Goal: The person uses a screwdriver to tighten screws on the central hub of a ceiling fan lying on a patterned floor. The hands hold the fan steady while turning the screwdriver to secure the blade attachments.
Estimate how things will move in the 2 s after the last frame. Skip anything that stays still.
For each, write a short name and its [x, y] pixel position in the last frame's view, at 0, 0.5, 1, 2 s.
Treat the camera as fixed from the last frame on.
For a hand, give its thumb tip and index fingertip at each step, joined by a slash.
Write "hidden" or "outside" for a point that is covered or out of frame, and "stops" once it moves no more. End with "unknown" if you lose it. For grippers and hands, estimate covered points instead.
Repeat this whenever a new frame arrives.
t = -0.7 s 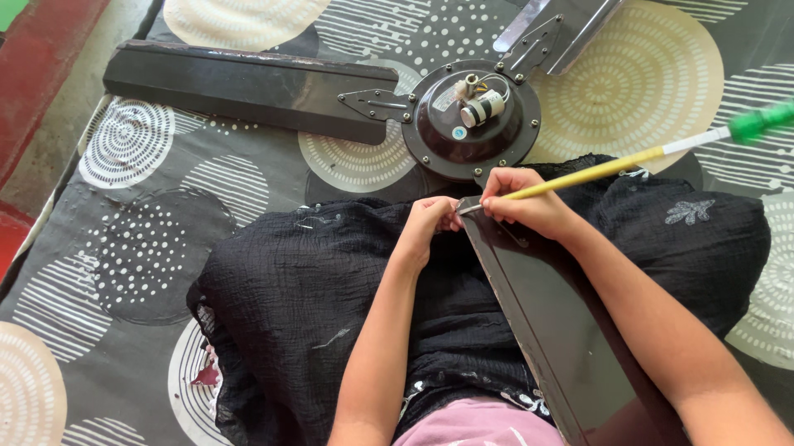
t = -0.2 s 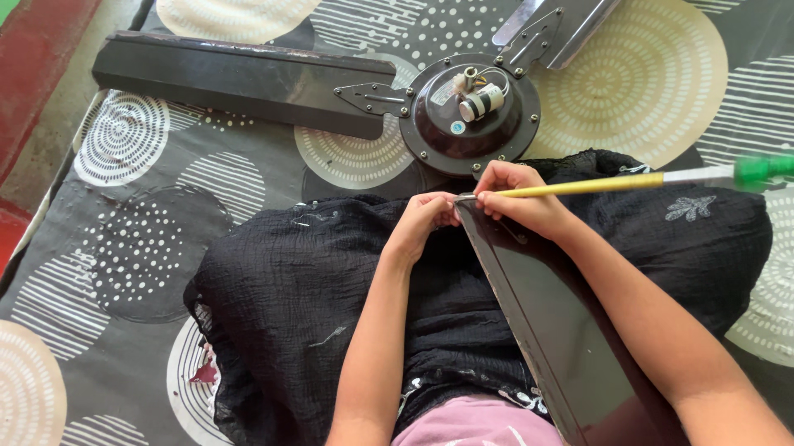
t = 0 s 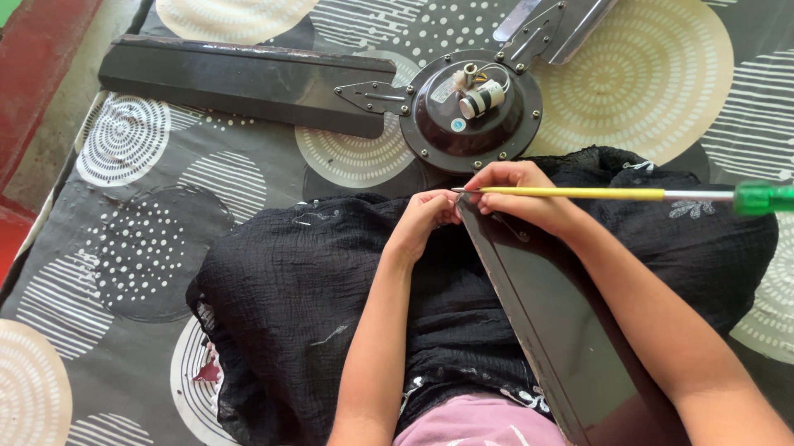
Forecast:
long screwdriver with green handle and yellow shaft: [633, 195] [635, 174] [630, 174] [627, 171]
left hand: [450, 201]/[463, 204] [450, 203]/[462, 208] [439, 192]/[462, 205] [412, 174]/[465, 209]

